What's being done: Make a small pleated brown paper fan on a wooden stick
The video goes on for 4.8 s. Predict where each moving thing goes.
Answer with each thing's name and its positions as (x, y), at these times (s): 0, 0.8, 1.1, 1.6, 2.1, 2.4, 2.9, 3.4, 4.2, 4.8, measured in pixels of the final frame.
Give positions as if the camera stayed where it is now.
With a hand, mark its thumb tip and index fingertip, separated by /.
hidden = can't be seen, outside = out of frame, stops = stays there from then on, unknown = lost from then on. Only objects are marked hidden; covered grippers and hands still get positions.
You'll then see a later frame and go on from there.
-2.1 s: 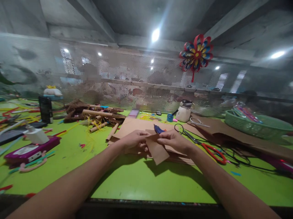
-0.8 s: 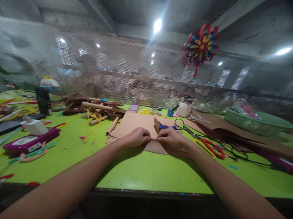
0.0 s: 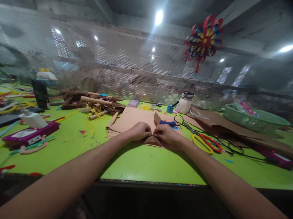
small brown paper piece: (152, 139) (152, 137) (152, 137) (151, 135) (152, 136) (154, 137) (154, 137) (153, 136) (155, 136) (155, 134)
left hand: (151, 134)/(151, 135) (144, 135)/(145, 138) (142, 135)/(145, 138) (153, 130)/(147, 137) (155, 132)/(153, 135) (154, 132)/(150, 137) (154, 132)/(151, 136) (154, 133)/(148, 139) (152, 132)/(147, 135) (156, 136)/(156, 140)
right hand: (155, 135)/(154, 137) (162, 138)/(161, 139) (160, 141)/(160, 139) (158, 136)/(158, 136) (156, 132)/(155, 135) (158, 132)/(158, 135) (157, 131)/(157, 134) (157, 131)/(157, 134) (164, 131)/(159, 129) (163, 133)/(159, 132)

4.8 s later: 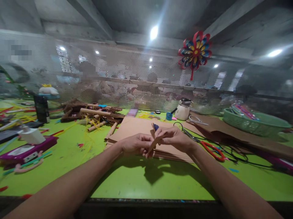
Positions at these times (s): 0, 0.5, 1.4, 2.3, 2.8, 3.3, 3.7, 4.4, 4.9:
left hand: (155, 147)/(155, 151) (153, 137)/(153, 139) (150, 142)/(149, 144) (151, 144)/(149, 146) (147, 143)/(147, 146) (151, 143)/(151, 146) (147, 144)/(146, 146) (149, 144)/(150, 148) (154, 148)/(152, 148)
right hand: (162, 144)/(158, 143) (155, 143)/(157, 148) (156, 145)/(155, 146) (159, 146)/(160, 150) (162, 147)/(163, 149) (159, 149)/(161, 149) (164, 147)/(165, 149) (159, 147)/(159, 149) (159, 149)/(160, 149)

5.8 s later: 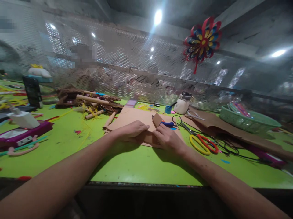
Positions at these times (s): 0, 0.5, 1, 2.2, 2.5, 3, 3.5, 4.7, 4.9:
small brown paper piece: (149, 135) (152, 137) (155, 136) (157, 136) (156, 134) (157, 131) (159, 133) (151, 138) (152, 140)
left hand: (150, 127)/(145, 135) (154, 131)/(148, 137) (153, 133)/(152, 136) (151, 134)/(149, 140) (149, 132)/(148, 138) (151, 129)/(147, 133) (156, 140)/(159, 144) (148, 134)/(147, 138) (151, 135)/(150, 138)
right hand: (156, 137)/(156, 138) (157, 134)/(155, 132) (159, 132)/(159, 134) (161, 132)/(161, 134) (162, 130)/(162, 134) (168, 125)/(161, 120) (163, 134)/(159, 135) (156, 136)/(155, 137) (155, 136)/(154, 138)

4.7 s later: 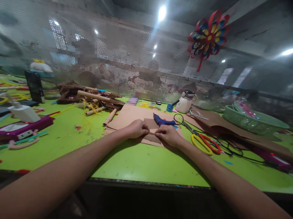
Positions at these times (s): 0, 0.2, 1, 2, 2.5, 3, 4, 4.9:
left hand: (149, 132)/(147, 136) (152, 133)/(151, 136) (151, 134)/(148, 138) (149, 136)/(148, 137) (148, 137)/(147, 137) (148, 135)/(147, 135) (148, 132)/(147, 133) (140, 132)/(144, 133)
right hand: (157, 134)/(155, 135) (156, 134)/(155, 136) (156, 136)/(158, 138) (161, 137)/(161, 139) (164, 135)/(163, 136) (156, 137)/(158, 138) (151, 134)/(151, 136) (158, 137)/(158, 139)

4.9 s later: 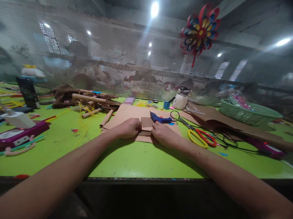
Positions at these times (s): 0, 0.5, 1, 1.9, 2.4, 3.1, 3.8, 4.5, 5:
left hand: (137, 131)/(141, 132) (146, 127)/(141, 132) (148, 128)/(147, 133) (147, 130)/(143, 136) (146, 132)/(143, 135) (147, 130)/(142, 135) (147, 131)/(147, 134) (145, 130)/(139, 136) (144, 129)/(140, 134)
right hand: (154, 135)/(155, 136) (153, 130)/(152, 131) (153, 128)/(156, 134) (152, 129)/(155, 134) (153, 130)/(152, 134) (155, 129)/(153, 131) (152, 130)/(151, 133) (157, 130)/(157, 132) (157, 129)/(157, 132)

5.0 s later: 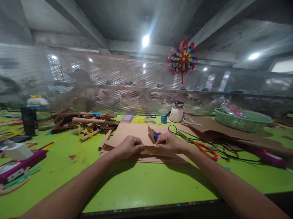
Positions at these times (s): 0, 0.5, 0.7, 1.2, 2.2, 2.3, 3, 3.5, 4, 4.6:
small brown paper piece: (150, 150) (153, 149) (154, 149) (158, 142) (151, 155) (151, 155) (153, 153) stops
left hand: (145, 148)/(141, 153) (146, 147)/(143, 151) (148, 150)/(146, 154) (147, 136)/(148, 139) (151, 150)/(150, 151) (150, 149)/(150, 151) (149, 149)/(148, 152) (152, 150)/(150, 153) (147, 152)/(150, 154) (150, 151)/(148, 156)
right hand: (158, 147)/(158, 149) (161, 143)/(155, 141) (159, 152)/(152, 148) (156, 144)/(158, 149) (151, 150)/(152, 151) (152, 151)/(152, 152) (161, 152)/(160, 153) (158, 153)/(160, 154) stops

